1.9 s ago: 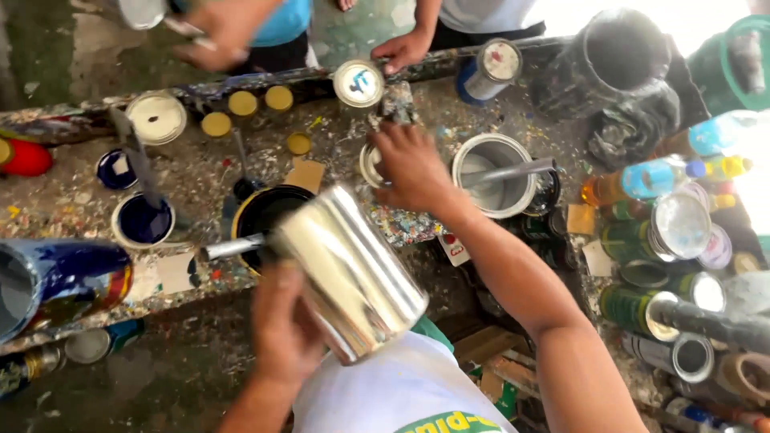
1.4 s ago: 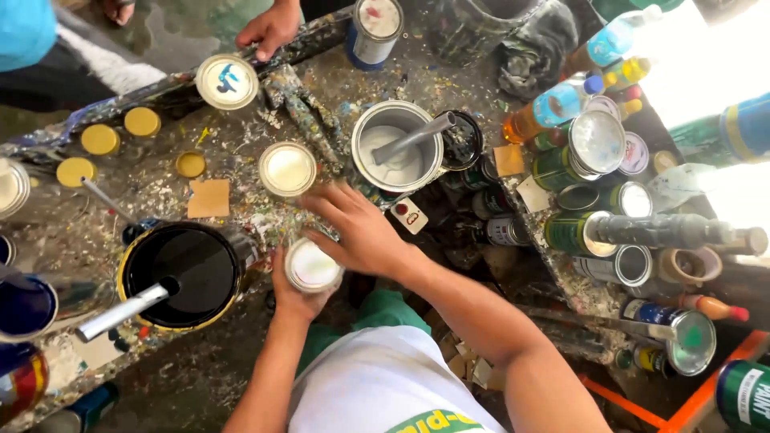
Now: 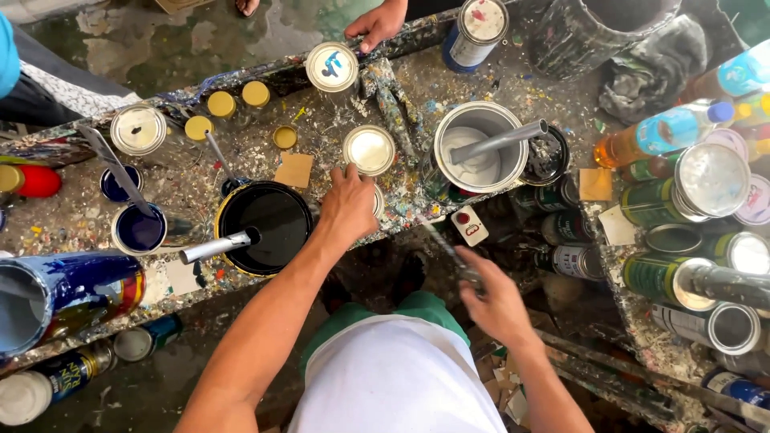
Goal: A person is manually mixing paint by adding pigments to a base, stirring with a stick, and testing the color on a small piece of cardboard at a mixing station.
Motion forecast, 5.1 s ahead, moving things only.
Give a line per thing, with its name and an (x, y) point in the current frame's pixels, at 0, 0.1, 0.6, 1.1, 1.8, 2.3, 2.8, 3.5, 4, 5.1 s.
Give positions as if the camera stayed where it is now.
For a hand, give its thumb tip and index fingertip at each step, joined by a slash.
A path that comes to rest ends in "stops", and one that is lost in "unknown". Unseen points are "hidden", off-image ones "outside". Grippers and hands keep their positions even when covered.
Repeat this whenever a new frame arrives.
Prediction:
small round metal lid: (374, 201) (374, 201) (376, 202) (376, 201) hidden hidden hidden hidden hidden (443, 91)
small round metal lid: (368, 149) (368, 149) (368, 149) (368, 149) (368, 149) (368, 149) (390, 155) (389, 159) (388, 151) (427, 95)
screwdriver: (454, 255) (426, 250) (423, 236) (420, 240) (420, 188) (415, 186) (418, 202) (418, 192) (418, 190) hidden
left hand: (369, 221)/(360, 186) (368, 220)/(363, 185) (362, 216)/(363, 192) (377, 219)/(371, 185) (373, 173)/(384, 138) (372, 170)/(382, 144) (378, 172)/(382, 146) (382, 174)/(380, 146) (387, 169)/(386, 142) (427, 93)/(426, 77)
right hand: (465, 285)/(458, 253) (447, 280)/(436, 251) (448, 266)/(432, 240) (440, 269)/(427, 244) (448, 226)/(436, 200) (440, 217)/(426, 194) (436, 227)/(425, 207) (435, 227)/(423, 198) (439, 229)/(425, 203) (514, 249)/(522, 236)

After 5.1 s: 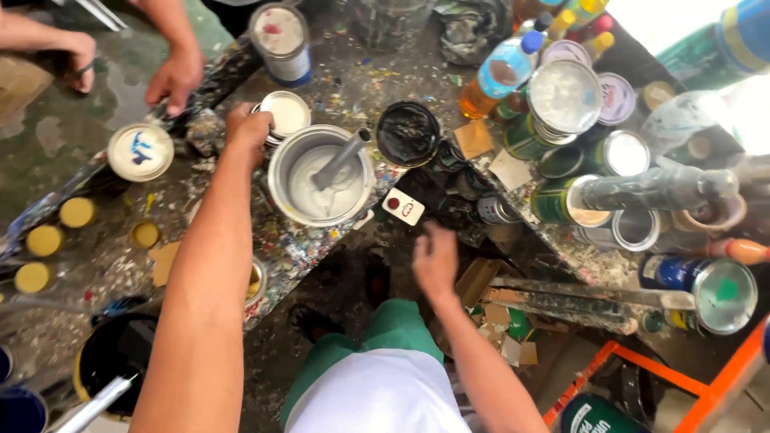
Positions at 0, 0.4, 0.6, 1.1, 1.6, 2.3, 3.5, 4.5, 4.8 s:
small round metal lid: (285, 113) (310, 124) stops
small round metal lid: (271, 125) (304, 126) stops
small brown cardboard piece: (475, 138) (475, 138) (478, 134) (447, 243) (214, 417) outside outside outside outside
large yellow can of black paint: (118, 361) (118, 361) (118, 361) (118, 361) (122, 381) (128, 379) (166, 369) (153, 384) (151, 382)
gray stirring pipe with black paint: (94, 405) (94, 405) (94, 405) (94, 405) (99, 403) (88, 377) (99, 326) (77, 334) (75, 331)
left hand: (273, 121)/(265, 103) (282, 119)/(271, 99) (232, 115)/(214, 85) outside/(175, 432) (84, 391)/(82, 350) (86, 360)/(90, 336) (133, 317)/(128, 313) (128, 315)/(117, 320) (118, 316)/(113, 318)
right hand: (424, 240)/(425, 223) (482, 149)/(501, 139) (476, 144)/(502, 135) (453, 239)/(460, 244) (225, 416)/(213, 414) outside outside/(231, 420) outside outside

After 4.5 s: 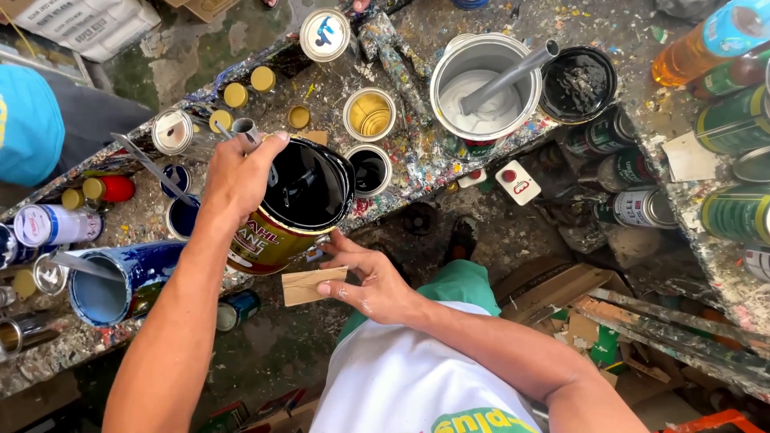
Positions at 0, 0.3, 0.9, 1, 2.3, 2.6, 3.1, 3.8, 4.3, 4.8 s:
small brown cardboard piece: (313, 285) (311, 286) (305, 289) (306, 289) (326, 289) (317, 97) (252, 177) (299, 210) (317, 199) (315, 201)
large yellow can of black paint: (292, 202) (292, 199) (291, 194) (293, 197) (283, 182) (280, 180) (262, 168) (273, 128) (298, 125) (293, 134)
gray stirring pipe with black paint: (253, 142) (251, 140) (245, 138) (251, 139) (202, 169) (201, 167) (182, 164) (206, 70) (266, 22) (278, 25)
left hand: (293, 137)/(277, 147) (285, 136)/(276, 144) (285, 133)/(279, 136) (289, 136)/(282, 140) (218, 158)/(230, 130) (223, 158)/(236, 129) (204, 147)/(213, 124) (238, 61)/(224, 79) (300, 47)/(288, 62) (307, 50)/(288, 63)
right hand: (318, 290)/(318, 273) (317, 291)/(319, 274) (314, 292)/(316, 279) (315, 290)/(317, 278) (343, 283)/(335, 264) (334, 113)/(316, 106) (292, 181)/(266, 176) (311, 211)/(297, 201) (322, 196)/(310, 187) (325, 200)/(316, 194)

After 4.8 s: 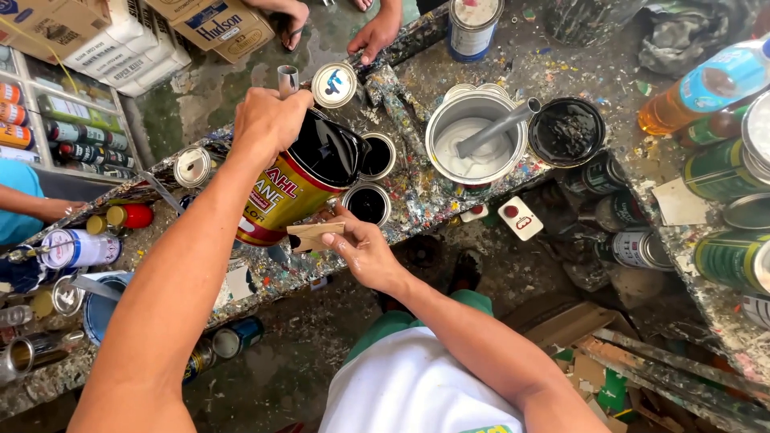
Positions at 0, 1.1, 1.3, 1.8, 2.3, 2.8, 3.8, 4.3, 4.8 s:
small brown cardboard piece: (315, 236) (306, 233) (305, 234) (300, 237) (333, 200) (282, 126) (281, 199) (301, 209) (306, 230)
large yellow can of black paint: (298, 174) (290, 162) (289, 161) (287, 153) (258, 141) (247, 182) (214, 265) (244, 267) (260, 258)
gray stirring pipe with black paint: (289, 83) (280, 61) (274, 62) (232, 94) (175, 123) (178, 170) (140, 269) (191, 279) (219, 273)
left hand: (313, 103)/(297, 113) (300, 87)/(287, 105) (299, 87)/(282, 104) (260, 90)/(249, 108) (190, 110)/(215, 89) (185, 162)/(206, 138) (147, 260)/(158, 227) (195, 268)/(202, 240) (225, 257)/(225, 238)
right hand: (324, 235)/(316, 229) (318, 233)/(309, 235) (318, 235)/(308, 235) (313, 238)/(299, 229) (354, 201)/(341, 202) (296, 131)/(296, 132) (298, 203)/(293, 199) (303, 210)/(302, 212) (311, 228)/(307, 229)

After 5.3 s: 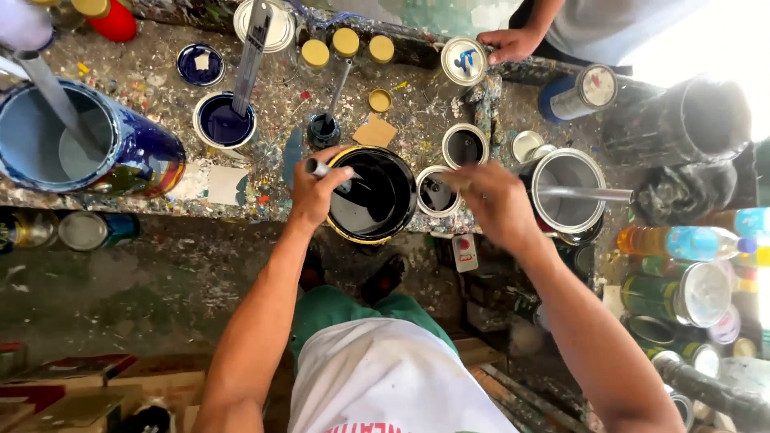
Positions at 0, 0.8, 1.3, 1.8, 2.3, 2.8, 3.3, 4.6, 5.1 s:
small brown cardboard piece: (450, 180) (436, 182) (401, 165) (363, 145) (426, 199) (456, 170) (387, 136) (391, 133) (443, 194)
large yellow can of black paint: (369, 194) (378, 180) (362, 180) (378, 180) (380, 180) (376, 183) (376, 183) (376, 183) (385, 178)
gray stirring pipe with black paint: (330, 173) (343, 166) (343, 194) (343, 194) (343, 194) (343, 194) (383, 219) (346, 160) (346, 160)
left hand: (358, 174)/(355, 150) (362, 154)/(354, 134) (368, 232)/(319, 176) (383, 227)/(327, 170) (392, 223)/(329, 178) (357, 222)/(323, 181) (384, 236)/(382, 218) (339, 235)/(305, 177) (388, 220)/(329, 168)
right hand: (455, 188)/(439, 181) (429, 198)/(426, 192) (430, 161)/(396, 159) (384, 130)/(364, 137) (429, 212)/(418, 210) (448, 189)/(454, 201) (396, 139)/(387, 133) (397, 131)/(388, 129) (450, 207)/(453, 214)

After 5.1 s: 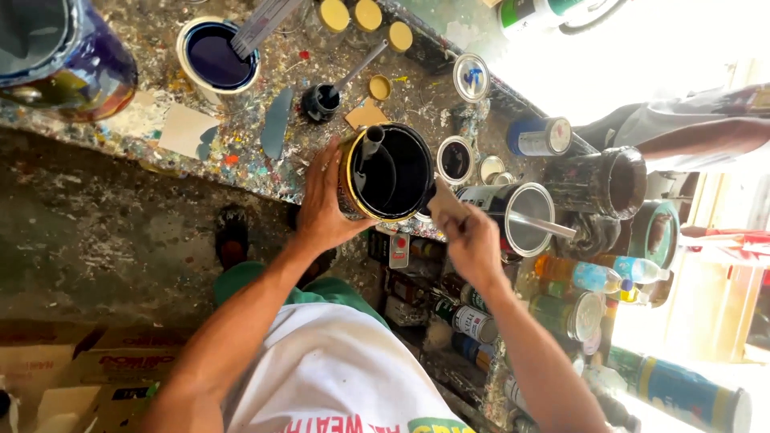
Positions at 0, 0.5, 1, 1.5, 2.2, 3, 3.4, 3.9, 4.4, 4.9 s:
small round metal lid: (502, 182) (502, 182) (502, 182) (502, 182) (502, 182) (502, 182) (502, 182) (508, 180) (525, 145) (537, 170)
small round metal lid: (492, 168) (492, 168) (492, 168) (492, 168) (492, 168) (492, 168) (492, 168) (502, 172) (521, 134) (544, 127)
small brown cardboard piece: (444, 202) (460, 182) (413, 225) (408, 234) (411, 238) (518, 315) (510, 362) (501, 348) (511, 355) (559, 304)
large yellow can of black paint: (386, 172) (388, 173) (388, 173) (384, 173) (369, 175) (323, 167) stops
left hand: (384, 216)/(342, 148) (387, 217)/(345, 145) (381, 217)/(343, 145) (376, 217)/(345, 137) (365, 231)/(355, 136) (547, 195)/(542, 190) (511, 193)/(526, 178) (498, 183)/(511, 185) (516, 163)/(515, 154) (549, 172)/(556, 154)
right hand: (449, 216)/(450, 223) (459, 200)/(457, 203) (404, 234)/(398, 252) (437, 238)/(413, 225) (431, 241)/(419, 230) (515, 320)/(512, 315) (504, 362)/(503, 367) (497, 349)/(495, 351) (506, 356)/(502, 359) (551, 311)/(554, 309)

